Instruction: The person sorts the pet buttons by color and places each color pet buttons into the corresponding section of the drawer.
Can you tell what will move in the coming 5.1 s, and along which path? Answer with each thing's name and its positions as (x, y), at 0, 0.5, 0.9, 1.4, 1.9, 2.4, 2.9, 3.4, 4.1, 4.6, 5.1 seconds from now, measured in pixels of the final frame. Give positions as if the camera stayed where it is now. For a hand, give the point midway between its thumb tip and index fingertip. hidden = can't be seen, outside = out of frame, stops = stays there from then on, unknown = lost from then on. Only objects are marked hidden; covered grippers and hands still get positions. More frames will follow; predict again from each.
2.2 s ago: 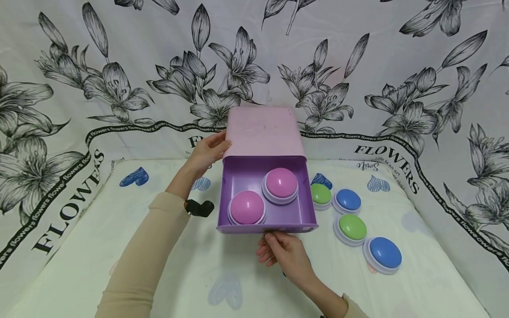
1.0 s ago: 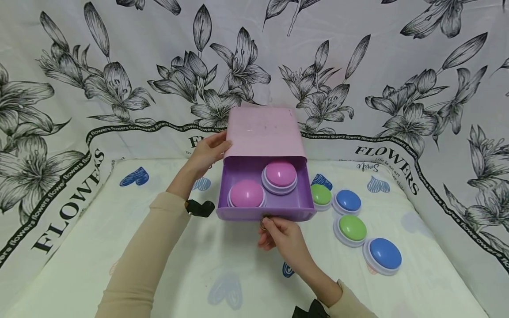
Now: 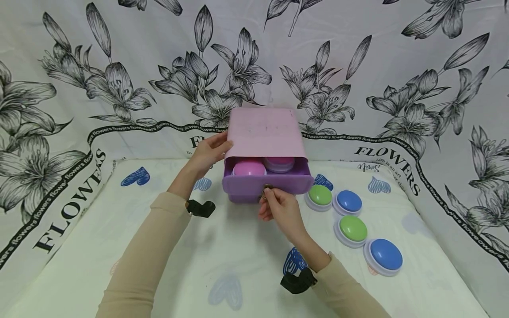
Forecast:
purple plastic drawer: (267, 178) (266, 173) (266, 169) (266, 165) stops
right hand: (257, 197) (256, 187) (255, 181) (255, 177) (254, 174) (254, 174) (258, 181) (263, 190) (256, 194) stops

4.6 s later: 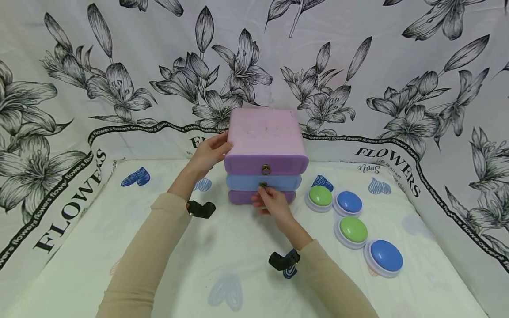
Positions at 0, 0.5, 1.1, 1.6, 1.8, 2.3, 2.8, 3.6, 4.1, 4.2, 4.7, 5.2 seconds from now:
blue plastic drawer: (264, 183) (263, 182) (263, 184) (264, 187) (264, 188) (265, 191) (265, 195) (265, 202) (265, 206) (266, 207) stops
right hand: (251, 191) (254, 192) (254, 194) (255, 199) (256, 201) (256, 208) (256, 215) (256, 231) (257, 240) (257, 241) (257, 248) (257, 253)

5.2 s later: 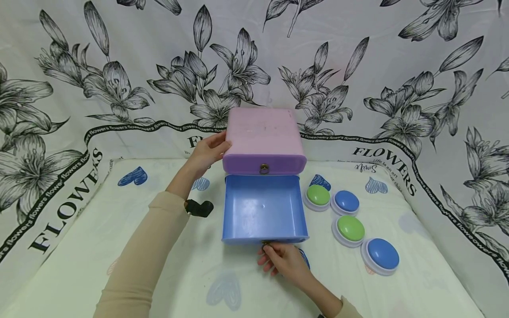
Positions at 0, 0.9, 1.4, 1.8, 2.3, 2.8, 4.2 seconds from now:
right hand: (255, 253) (255, 259) (265, 261) (282, 260) (314, 244) (341, 222) (346, 224)

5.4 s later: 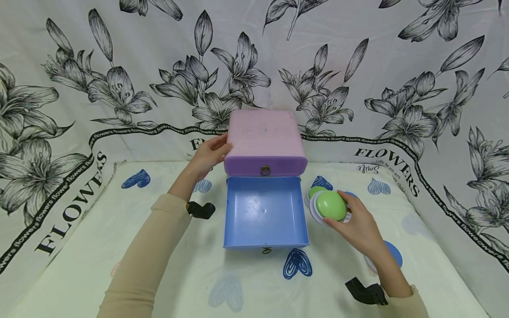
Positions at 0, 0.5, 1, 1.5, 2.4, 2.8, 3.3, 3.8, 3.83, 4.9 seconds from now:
green pet button: (329, 207) (309, 201) (286, 203) (266, 207) (249, 213) stops
right hand: (327, 207) (306, 201) (282, 203) (261, 207) (243, 212) (244, 212) (244, 212) (252, 204) (253, 203) (315, 180)

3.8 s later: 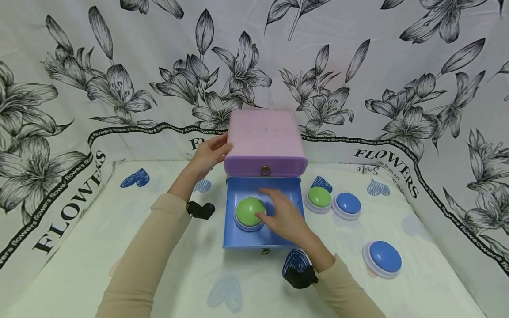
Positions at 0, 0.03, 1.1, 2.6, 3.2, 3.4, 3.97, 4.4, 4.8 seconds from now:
right hand: (252, 204) (253, 203) (315, 181) (316, 195) (314, 197) (314, 196) (314, 193) (316, 191) (320, 190)

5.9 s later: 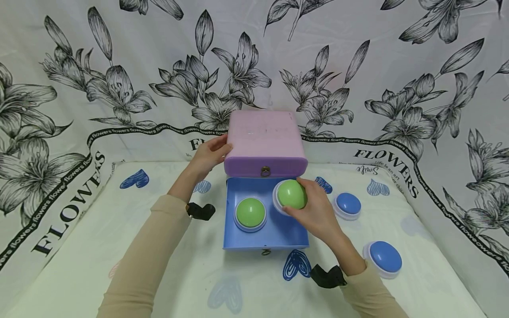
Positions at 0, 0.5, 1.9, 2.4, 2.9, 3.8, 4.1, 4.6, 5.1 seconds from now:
green pet button: (290, 196) (279, 197) stops
right hand: (286, 194) (276, 196) (272, 197) (271, 197) (274, 196) (276, 232) (273, 251) (264, 272) (264, 269)

